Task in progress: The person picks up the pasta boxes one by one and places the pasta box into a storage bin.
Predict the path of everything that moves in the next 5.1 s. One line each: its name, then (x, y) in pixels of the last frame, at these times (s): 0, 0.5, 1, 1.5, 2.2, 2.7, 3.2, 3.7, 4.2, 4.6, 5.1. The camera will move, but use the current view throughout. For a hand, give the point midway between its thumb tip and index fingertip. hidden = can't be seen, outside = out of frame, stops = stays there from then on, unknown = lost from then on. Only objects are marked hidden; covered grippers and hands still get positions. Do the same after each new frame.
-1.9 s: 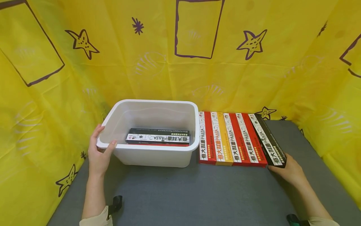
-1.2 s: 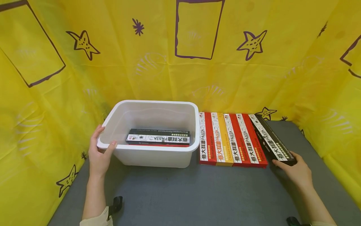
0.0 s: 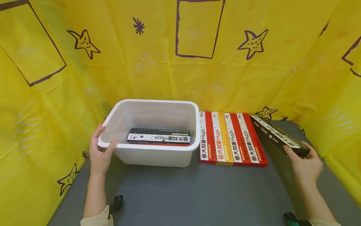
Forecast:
black pasta box: (279, 134) (275, 129) (256, 125) (241, 123) (205, 132) (193, 134) (184, 133) (176, 136) (168, 137) (156, 143) (156, 143)
right hand: (292, 144) (295, 140) (286, 135) (278, 131) (241, 131) (226, 128) (211, 124) (199, 125) (193, 128) (190, 130) (200, 131)

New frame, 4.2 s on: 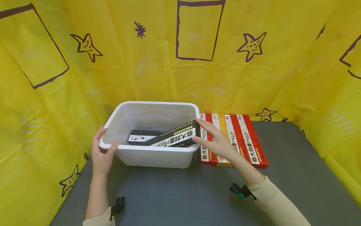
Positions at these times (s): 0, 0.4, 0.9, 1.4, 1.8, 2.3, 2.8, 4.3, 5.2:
black pasta box: (169, 138) (157, 143) stops
left hand: (107, 136) (107, 136) (107, 136) (108, 136) (108, 136) (108, 136) (108, 136) (107, 129) (108, 130)
right hand: (194, 129) (191, 131) (200, 132) (214, 134) (221, 137) (235, 139) (254, 144) (256, 155) (257, 157)

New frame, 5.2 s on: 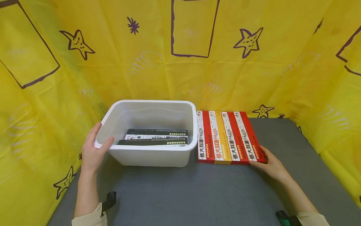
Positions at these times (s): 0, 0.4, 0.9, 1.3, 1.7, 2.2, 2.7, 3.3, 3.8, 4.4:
red pasta box: (249, 137) (249, 137) (249, 137) (249, 137) (251, 137) (250, 136) (256, 134) (260, 131) (262, 126) (245, 119)
right hand: (255, 154) (255, 155) (255, 155) (256, 155) (260, 157) (256, 157) (267, 150) (275, 141) (283, 138) (276, 131)

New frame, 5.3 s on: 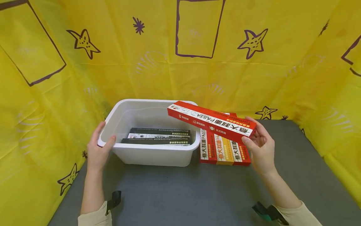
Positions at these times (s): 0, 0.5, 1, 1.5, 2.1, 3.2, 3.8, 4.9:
red pasta box: (212, 121) (194, 124) (186, 126) (181, 124) (173, 124) (159, 131) stops
right hand: (244, 127) (219, 124) (204, 120) (203, 116) (197, 115) (211, 129) (230, 139) (240, 152)

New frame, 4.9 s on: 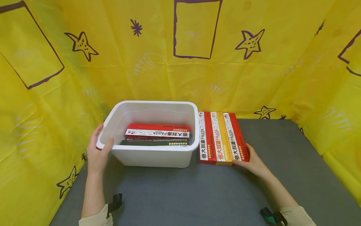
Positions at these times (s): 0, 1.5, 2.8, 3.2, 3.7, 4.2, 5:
red pasta box: (236, 137) (237, 138) (238, 138) (240, 137) (243, 134) (246, 134) (249, 128)
right hand: (240, 152) (242, 153) (241, 155) (245, 153) (251, 145) (256, 142) (269, 136)

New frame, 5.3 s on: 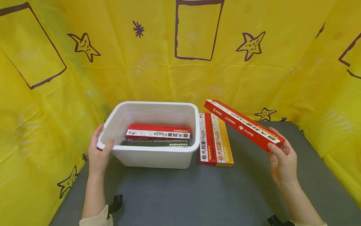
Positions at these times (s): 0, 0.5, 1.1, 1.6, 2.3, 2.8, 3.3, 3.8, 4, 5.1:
red pasta box: (244, 125) (220, 129) (199, 136) (192, 135) (179, 136) (165, 138) (155, 142) stops
right hand: (270, 135) (254, 136) (235, 132) (229, 125) (208, 127) (195, 130) (196, 131) (207, 133) (213, 135) (225, 147)

